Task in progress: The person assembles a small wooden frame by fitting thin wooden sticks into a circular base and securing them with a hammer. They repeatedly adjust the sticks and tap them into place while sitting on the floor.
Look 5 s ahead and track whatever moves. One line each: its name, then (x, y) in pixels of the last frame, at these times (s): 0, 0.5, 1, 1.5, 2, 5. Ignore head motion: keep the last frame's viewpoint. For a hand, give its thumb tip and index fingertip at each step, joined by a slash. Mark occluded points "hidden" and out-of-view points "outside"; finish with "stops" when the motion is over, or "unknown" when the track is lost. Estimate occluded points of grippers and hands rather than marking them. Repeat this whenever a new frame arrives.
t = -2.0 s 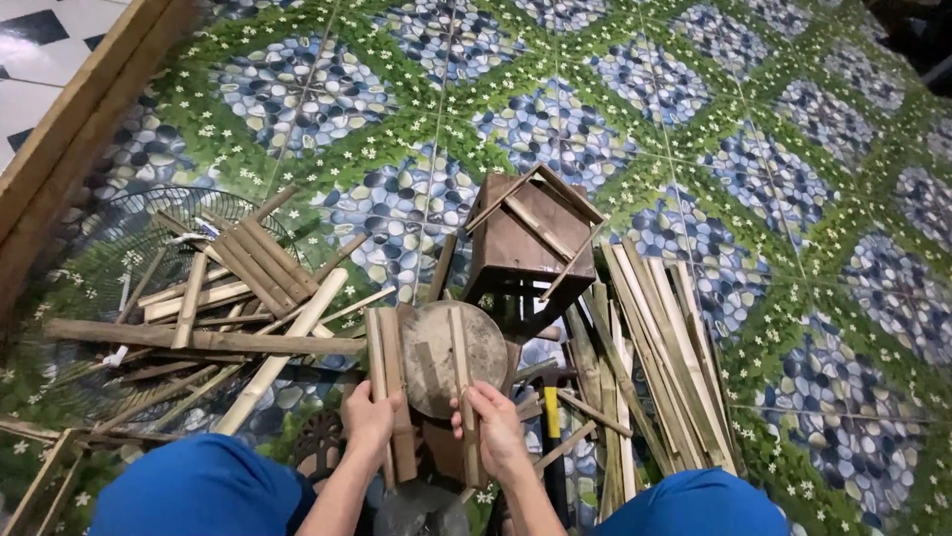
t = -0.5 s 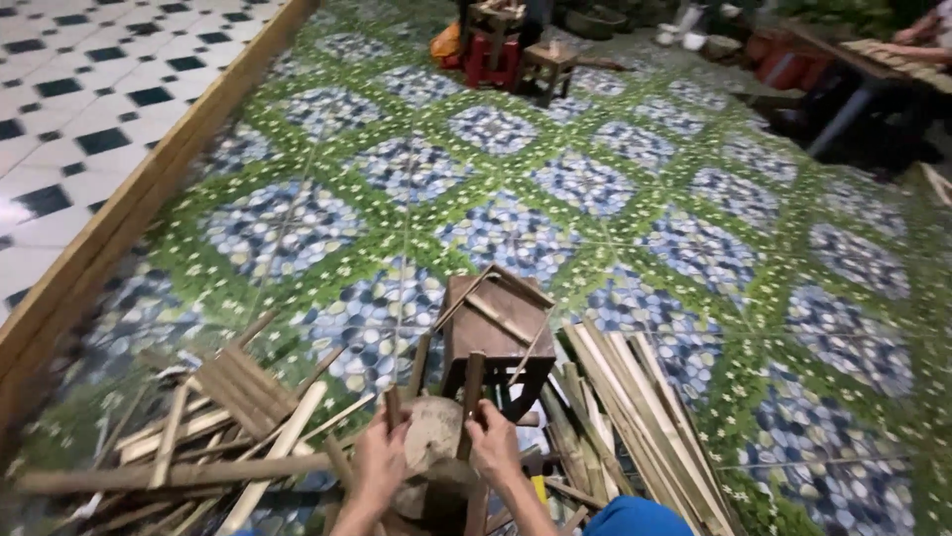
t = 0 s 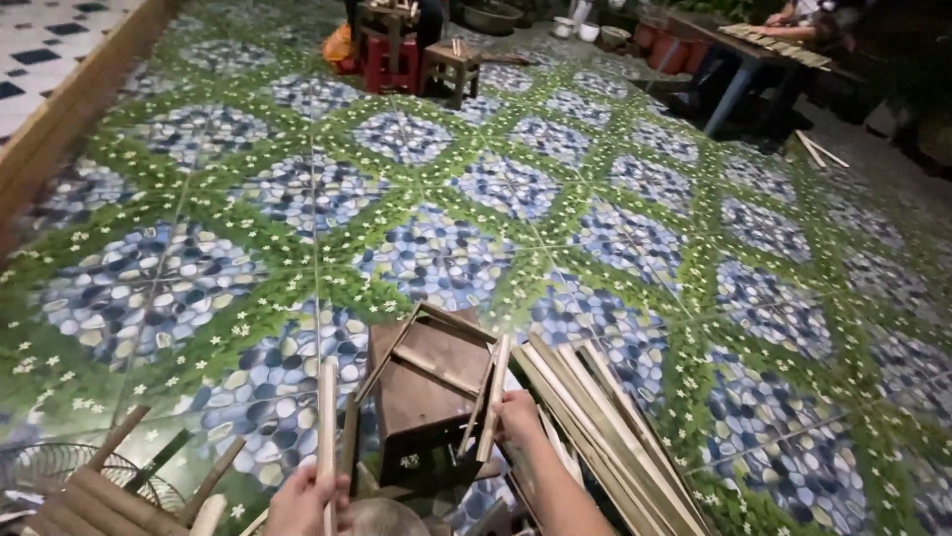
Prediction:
long split bamboo slat: (327, 447) (366, 344) (383, 343) (361, 326) outside (313, 526)
pale bamboo slat with a node: (494, 396) (482, 394) (478, 394) (490, 387) (387, 523) outside
left hand: (332, 471)/(344, 479) (358, 360)/(360, 351) (373, 348)/(374, 340) (356, 348)/(358, 333) outside/(260, 531) outside
right hand: (496, 409)/(498, 411) (485, 405)/(495, 405) (481, 407)/(493, 404) (498, 405)/(503, 390) outside/(406, 525) (532, 514)/(534, 483)

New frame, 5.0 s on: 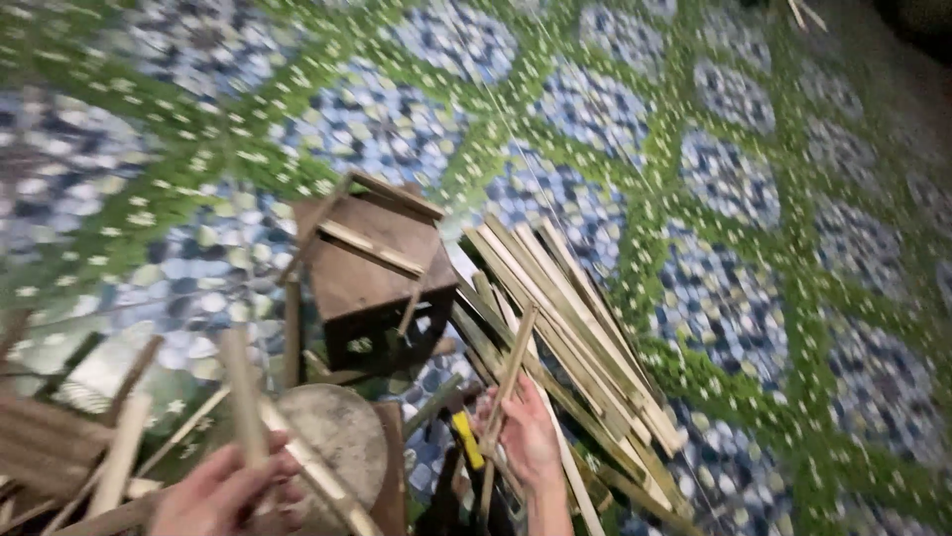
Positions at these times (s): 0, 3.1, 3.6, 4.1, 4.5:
long split bamboo slat: (250, 432) (199, 420) outside outside outside
thin bamboo stick: (507, 395) (492, 466) hidden hidden hidden
left hand: (281, 461)/(286, 440) (222, 454)/(237, 444) outside outside outside
right hand: (501, 396)/(502, 366) (575, 453)/(576, 447) (327, 493)/(321, 473) outside outside

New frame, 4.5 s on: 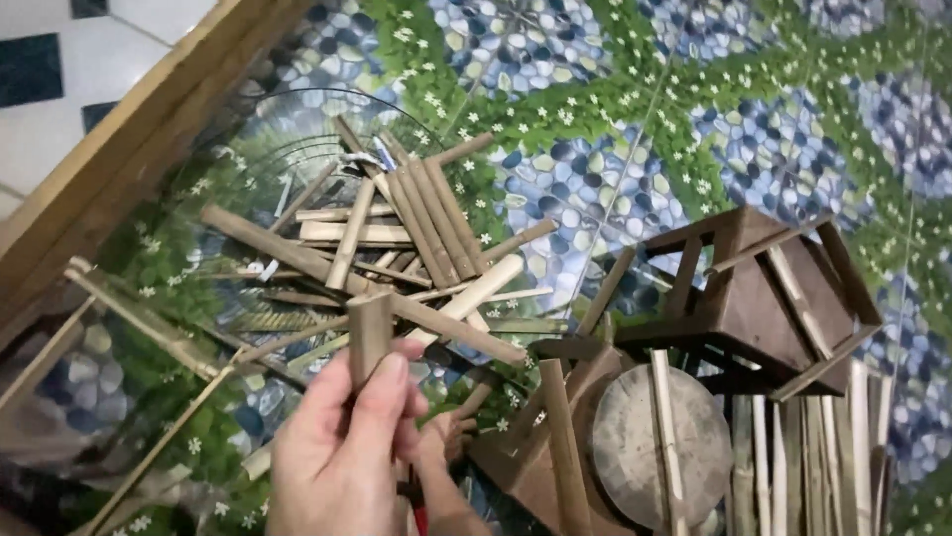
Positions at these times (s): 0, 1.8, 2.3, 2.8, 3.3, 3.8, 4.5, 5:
long split bamboo slat: (372, 380) hidden hidden (671, 396) (715, 511) (700, 482) (715, 497) (734, 497)
short wide bamboo piece: hidden (791, 292) (769, 296) (813, 302) (841, 531) (830, 505) (849, 515) (878, 513)
right hand: (426, 472)/(421, 464) (768, 338)/(811, 295) (768, 317)/(780, 288) (841, 327)/(834, 316) outside/(856, 535) outside/(880, 535) outside/(887, 528) outside/(889, 518)

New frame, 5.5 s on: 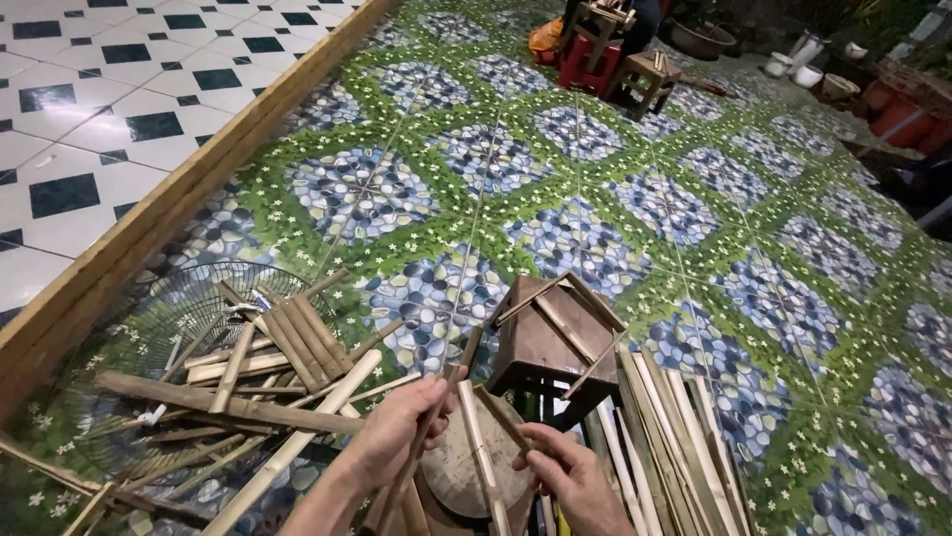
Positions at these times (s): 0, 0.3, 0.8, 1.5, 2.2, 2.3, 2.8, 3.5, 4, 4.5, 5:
long split bamboo slat: (414, 451) (419, 455) (433, 478) (411, 483) (411, 476) (410, 476) (420, 457) (407, 457) (398, 468) (407, 469) (412, 465)
left hand: (440, 383)/(461, 386) (448, 386)/(478, 389) (468, 434)/(475, 411) (452, 439)/(461, 432) (446, 429)/(450, 407) (447, 431)/(449, 407) (438, 427)/(438, 404) (433, 421)/(437, 400) (433, 422)/(434, 401) (439, 417)/(450, 408) (446, 423)/(440, 396)
right hand: (532, 451)/(515, 429) (517, 452)/(509, 443) (456, 437)/(452, 417) (451, 426)/(440, 429) (455, 442)/(446, 439) (453, 443)/(446, 445) (519, 429)/(507, 414) (503, 443)/(497, 433) (458, 435)/(445, 425) (461, 447)/(449, 430) (454, 426)/(445, 430)

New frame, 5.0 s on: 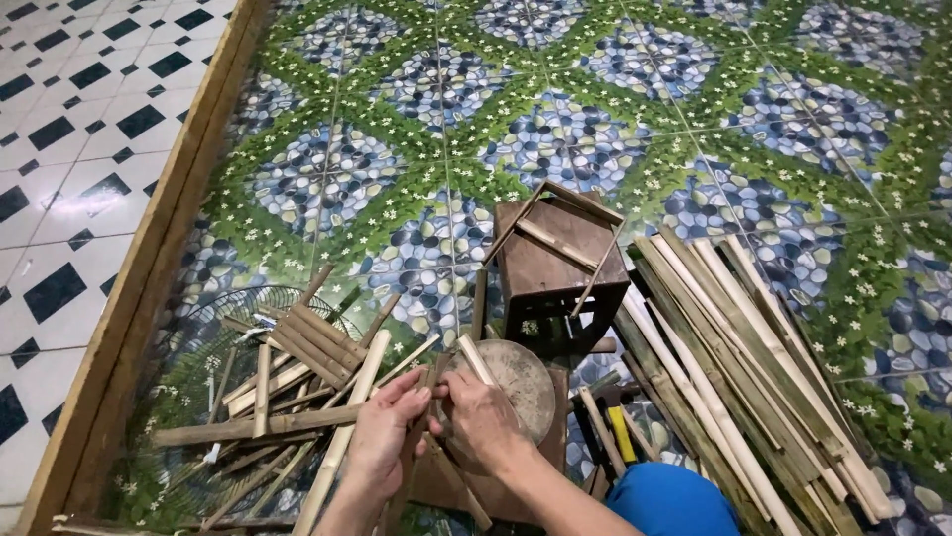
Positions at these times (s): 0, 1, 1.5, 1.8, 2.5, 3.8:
long split bamboo slat: (411, 444) (344, 396) (357, 377) (366, 371) (320, 494) (422, 399)
short wide bamboo piece: hidden (476, 412) (488, 401) (503, 394) hidden hidden
left hand: (430, 394)/(423, 366) (256, 389)/(253, 376) (276, 379)/(273, 369) (276, 373)/(274, 371) (292, 390)/(295, 392) (431, 387)/(428, 389)
right hand: (449, 390)/(443, 396) (453, 367)/(445, 377) (459, 369)/(455, 357) (473, 359)/(469, 357) (512, 421)/(514, 415) (466, 376)/(453, 349)

